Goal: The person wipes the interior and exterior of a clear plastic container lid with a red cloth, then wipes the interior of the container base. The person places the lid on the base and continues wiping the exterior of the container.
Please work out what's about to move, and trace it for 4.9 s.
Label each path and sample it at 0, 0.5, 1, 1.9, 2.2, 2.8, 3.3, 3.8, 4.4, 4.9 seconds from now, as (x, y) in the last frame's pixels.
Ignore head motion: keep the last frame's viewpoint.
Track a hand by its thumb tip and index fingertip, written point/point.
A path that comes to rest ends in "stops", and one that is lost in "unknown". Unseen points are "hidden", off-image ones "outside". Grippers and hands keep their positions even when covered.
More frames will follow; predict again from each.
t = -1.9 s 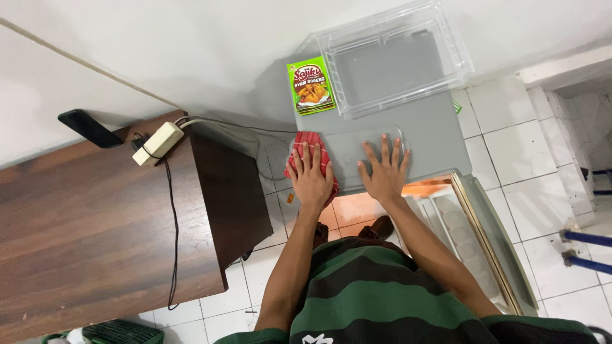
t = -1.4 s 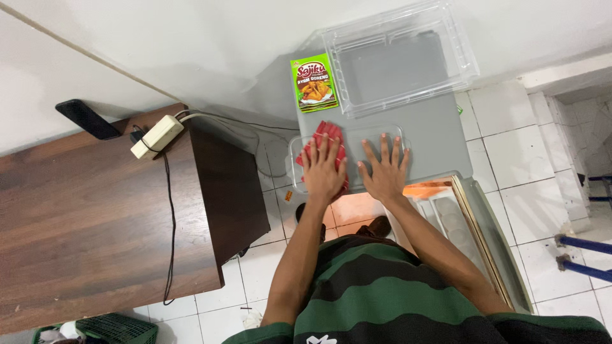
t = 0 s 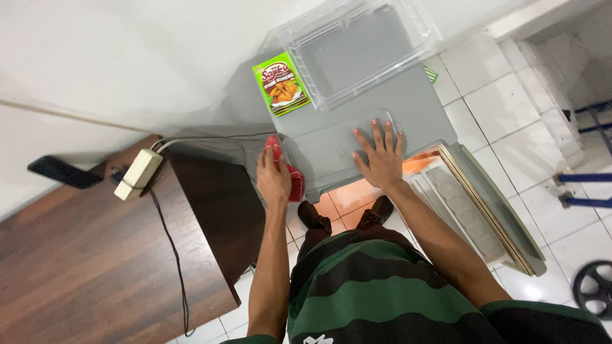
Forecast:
red checked cloth: (283, 167) (298, 141) (291, 140) (293, 139) (294, 134) (326, 140) (323, 137) (327, 128) (323, 128) (316, 153)
flat clear plastic lid: (342, 151) (363, 158) (362, 166) (370, 143) (371, 147) (369, 146) (360, 139) (368, 134) stops
clear plastic tray with slotted edges: (358, 50) (358, 50) (358, 50) (358, 50) (358, 50) (358, 50) (358, 50) (358, 50) (398, 62) (396, 126)
left hand: (282, 158)/(270, 149) (313, 141)/(310, 124) (307, 142)/(305, 124) (336, 168)/(325, 148) (313, 149)/(296, 130) (332, 160)/(325, 150) (322, 153)/(321, 141) (327, 150)/(325, 132) (325, 145)/(318, 132) (320, 153)/(307, 141)
right hand: (354, 155)/(357, 131) (375, 197)/(377, 142) (391, 186)/(375, 148) (395, 173)/(386, 126) (378, 176)/(386, 129) (381, 181)/(385, 126) (371, 171)/(371, 120) (382, 107)/(377, 89) (395, 107)/(389, 99) (385, 162)/(380, 163)

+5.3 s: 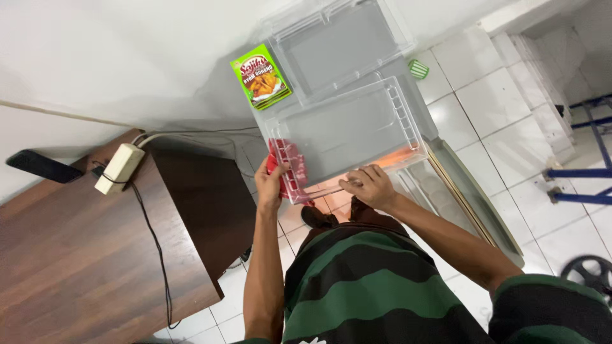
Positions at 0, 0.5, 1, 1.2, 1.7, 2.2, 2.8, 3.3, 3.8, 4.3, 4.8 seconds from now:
red checked cloth: (285, 166) (247, 171) (305, 148) (310, 151) (324, 136) (310, 139) (327, 132) (328, 129) (327, 129) (324, 131) (322, 135)
clear plastic tray with slotted edges: (346, 140) (335, 141) (337, 133) (344, 132) (335, 145) (331, 146) stops
left hand: (286, 162)/(283, 151) (244, 156)/(237, 153) (329, 160)/(312, 138) (332, 160)/(322, 139) (345, 142)/(338, 123) (331, 136)/(319, 121) (346, 134)/(340, 115) (346, 134)/(341, 114) (349, 132)/(344, 112) (345, 131)/(341, 112) (343, 141)/(340, 121)
right hand: (346, 180)/(341, 178) (358, 174)/(348, 169) (355, 180)/(354, 158) (357, 161)/(359, 138) (351, 168)/(351, 147) (349, 169)/(365, 130) (363, 145)/(382, 113) (357, 96)/(356, 84) (370, 133)/(369, 107) (367, 144)/(370, 117) (369, 136)/(369, 113)

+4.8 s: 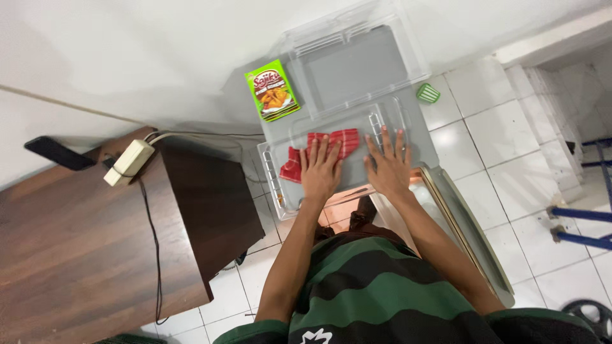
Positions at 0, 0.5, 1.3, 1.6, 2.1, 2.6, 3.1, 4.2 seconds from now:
red checked cloth: (319, 153) (319, 164) (326, 165) (324, 165) (325, 179) (312, 208) stops
clear plastic tray with slotted edges: (327, 162) (326, 162) (327, 160) (326, 159) (319, 173) stops
left hand: (339, 161)/(338, 141) (344, 174)/(341, 155) (347, 176)/(344, 156) (345, 176)/(343, 155) (337, 184)/(326, 163) (308, 252)/(288, 229) (309, 250)/(287, 227) (302, 251)/(282, 229)
right hand: (365, 159)/(367, 137) (364, 158)/(365, 136) (361, 155)/(365, 135) (360, 157)/(368, 132) (356, 159)/(362, 136) (322, 248)/(328, 219) (323, 254)/(325, 221) (323, 250)/(333, 212)

